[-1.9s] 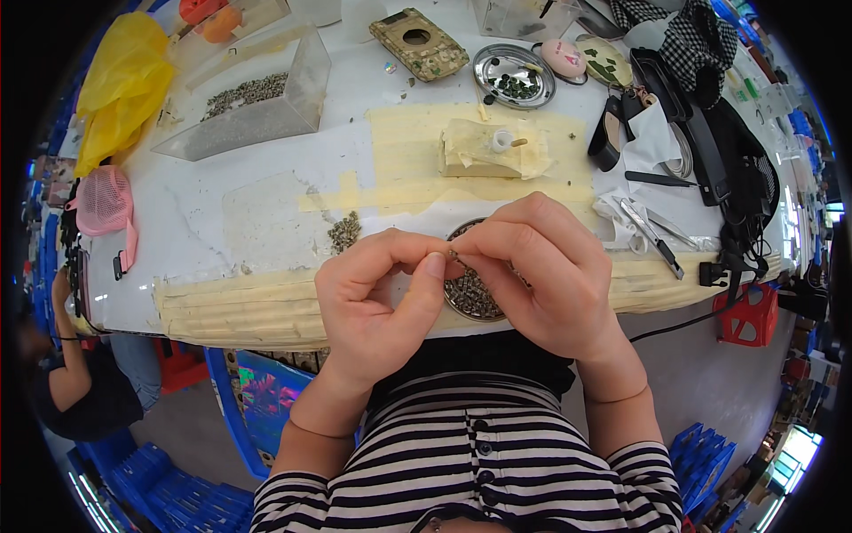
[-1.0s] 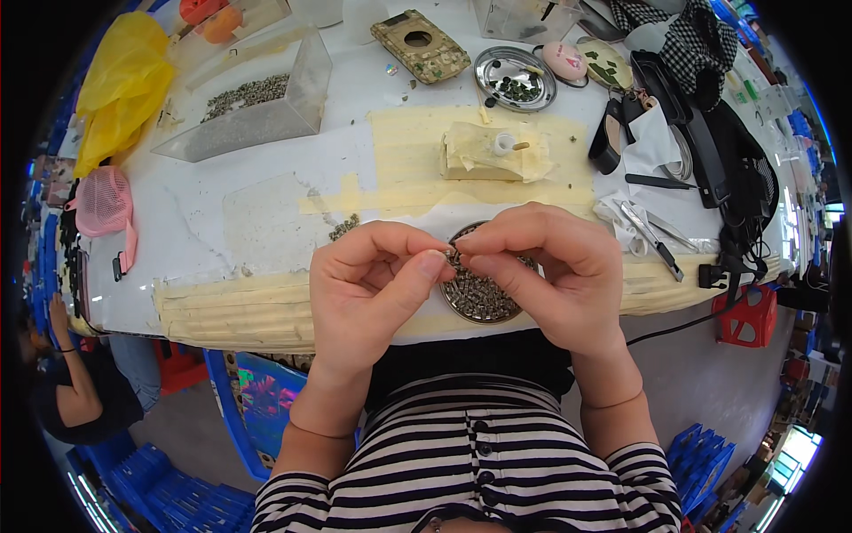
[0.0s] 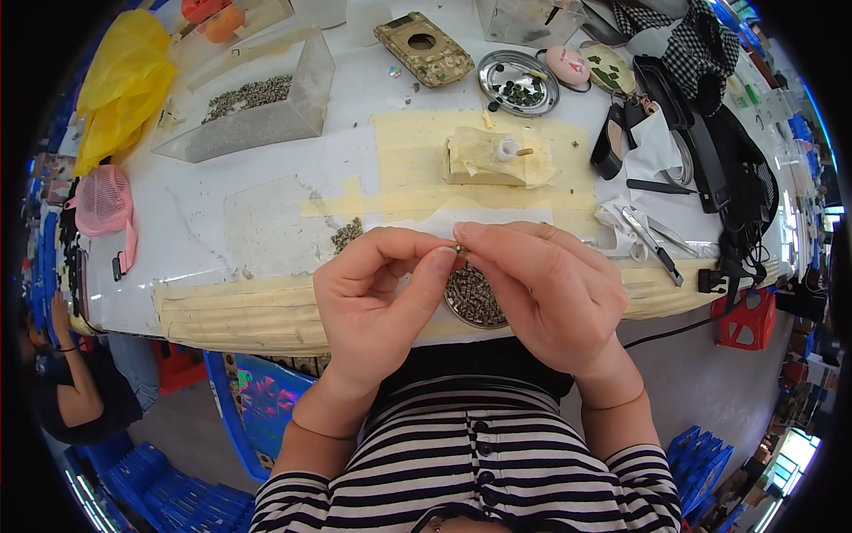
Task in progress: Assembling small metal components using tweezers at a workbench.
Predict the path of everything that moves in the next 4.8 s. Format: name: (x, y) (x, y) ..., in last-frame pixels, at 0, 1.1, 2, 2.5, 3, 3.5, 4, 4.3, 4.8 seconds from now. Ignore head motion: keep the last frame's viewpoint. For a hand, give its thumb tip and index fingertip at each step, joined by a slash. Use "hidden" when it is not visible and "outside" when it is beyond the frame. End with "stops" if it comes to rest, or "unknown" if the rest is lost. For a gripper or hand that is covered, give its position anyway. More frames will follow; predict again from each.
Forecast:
small metal component: (458, 248) (454, 247) (464, 255) (467, 256) (479, 262) stops
left hand: (443, 269)/(445, 246) (436, 258)/(439, 247) (451, 269)/(453, 251) (458, 267)/(457, 257) (466, 271)/(467, 258) (465, 282)/(471, 265) stops
right hand: (486, 265)/(474, 225) (495, 259)/(481, 242) (476, 258)/(473, 242) (483, 264)/(480, 241) (496, 262)/(491, 248) (489, 279)/(497, 252) (484, 277)/(486, 250) stops

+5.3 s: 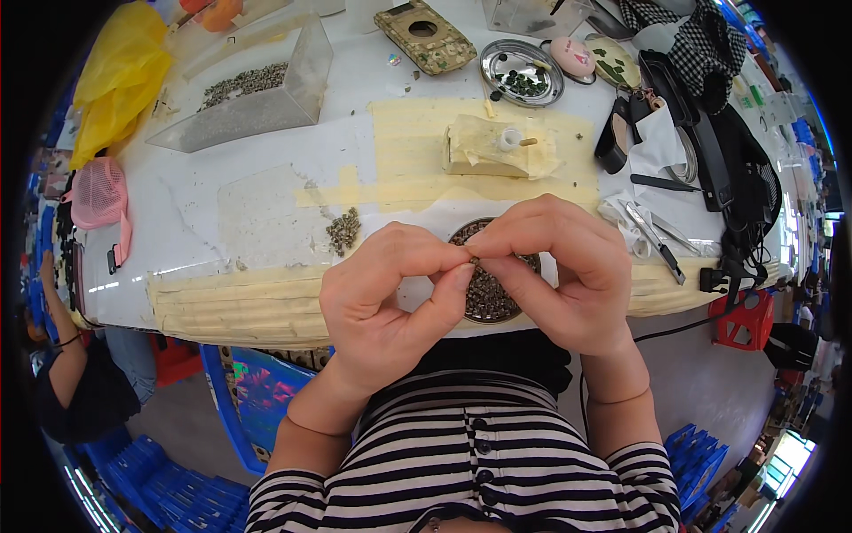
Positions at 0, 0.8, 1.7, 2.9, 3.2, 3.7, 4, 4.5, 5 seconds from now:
small metal component: (474, 260) (477, 284) (433, 221) (457, 222) (470, 221) (475, 223) (462, 216) stops
left hand: (461, 273)/(462, 257) (460, 290)/(469, 279) (418, 232)/(421, 213) (442, 240)/(443, 215) (452, 244)/(451, 216) (468, 249)/(460, 217) (457, 246)/(446, 218) stops
right hand: (488, 255)/(482, 244) (541, 264)/(540, 244) (558, 215)/(564, 211) (516, 240)/(496, 215) (504, 253)/(493, 230) (486, 257)/(481, 229) (481, 255)/(481, 227) (485, 252)/(487, 235) (484, 248)/(490, 225)

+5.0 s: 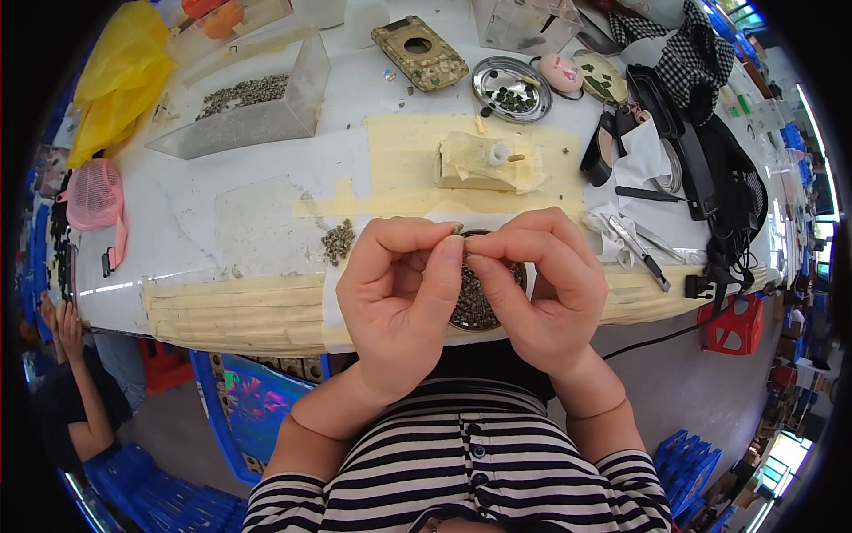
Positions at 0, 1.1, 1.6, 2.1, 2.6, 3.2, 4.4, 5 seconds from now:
small metal component: (458, 229) (446, 225) (448, 227) (443, 223) (445, 225) hidden (444, 223) (434, 213)
needle applicator with tan handle: (513, 159) (512, 243) (516, 230) (552, 161) (505, 238) (500, 241) (554, 174) (514, 155)
left hand: (451, 257)/(441, 230) (445, 251)/(434, 225) (446, 253)/(435, 228) (437, 246)/(428, 231) (437, 246)/(428, 231) unknown
right hand: (472, 258)/(478, 237) (512, 234)/(534, 221) (509, 224)/(536, 214) (552, 164)/(572, 164) (499, 228)/(528, 217) (495, 233)/(526, 221) (550, 167)/(573, 175) (501, 230)/(513, 210)

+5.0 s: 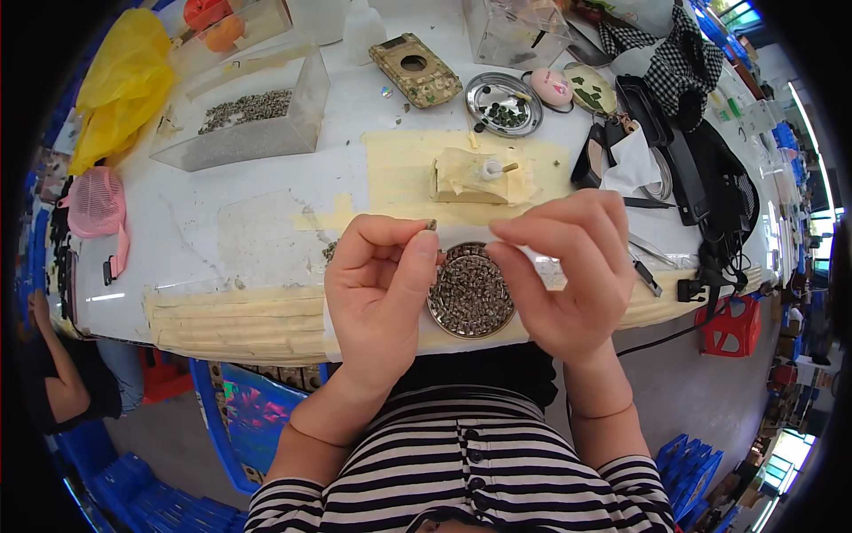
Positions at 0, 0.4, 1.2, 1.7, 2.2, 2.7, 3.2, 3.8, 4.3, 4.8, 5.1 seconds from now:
small metal component: (431, 225) (445, 233) (458, 252) (459, 252) (464, 256) (469, 259) (466, 262) (477, 264) (471, 261) stops
left hand: (424, 243)/(422, 230) (438, 251)/(432, 235) (443, 272)/(442, 254) (448, 275)/(448, 257) (453, 279)/(453, 262) (454, 279)/(457, 263) (457, 288)/(454, 262) (465, 281)/(463, 265) (460, 274)/(458, 260) (454, 278)/(456, 264) (453, 282)/(449, 264)
right hand: (495, 241)/(506, 221) (466, 268)/(472, 253) (473, 253)/(481, 247) (474, 255)/(481, 249) (472, 257)/(481, 251) (471, 256)/(479, 253) (466, 257)/(471, 248) (472, 259)/(469, 246) (473, 256)/(474, 249) (468, 264)/(468, 253) (468, 265)/(467, 252)

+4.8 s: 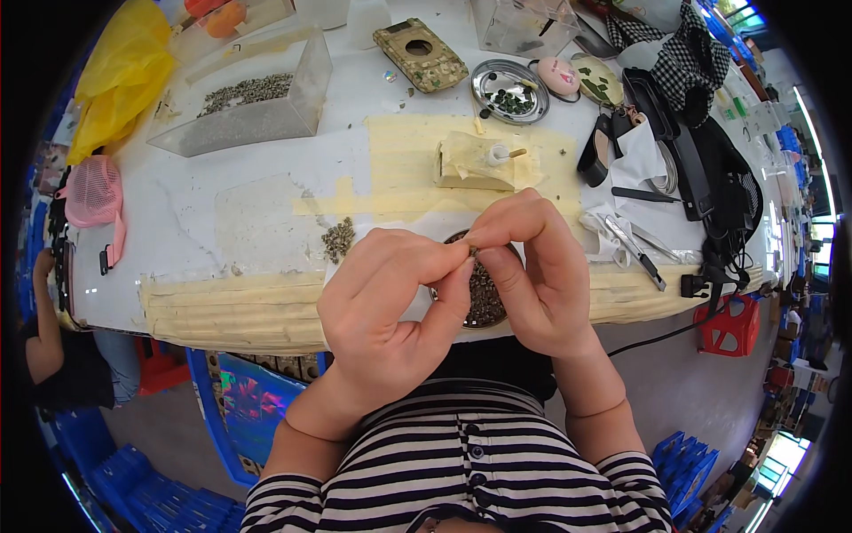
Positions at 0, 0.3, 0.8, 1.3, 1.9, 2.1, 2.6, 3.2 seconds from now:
small metal component: (473, 251) (472, 250) (468, 254) (466, 256) (464, 245) (457, 237) stops
left hand: (458, 266)/(461, 250) (457, 270)/(453, 251) (453, 273)/(454, 256) (454, 275)/(452, 259) (451, 264)/(451, 246) (441, 254)/(441, 236) (439, 251)/(442, 231) (448, 254)/(445, 234)
right hand: (472, 251)/(473, 240) (472, 252)/(472, 239) (469, 254)/(470, 244) (470, 255)/(471, 245) (474, 256)/(475, 241) (474, 264)/(469, 235) stops

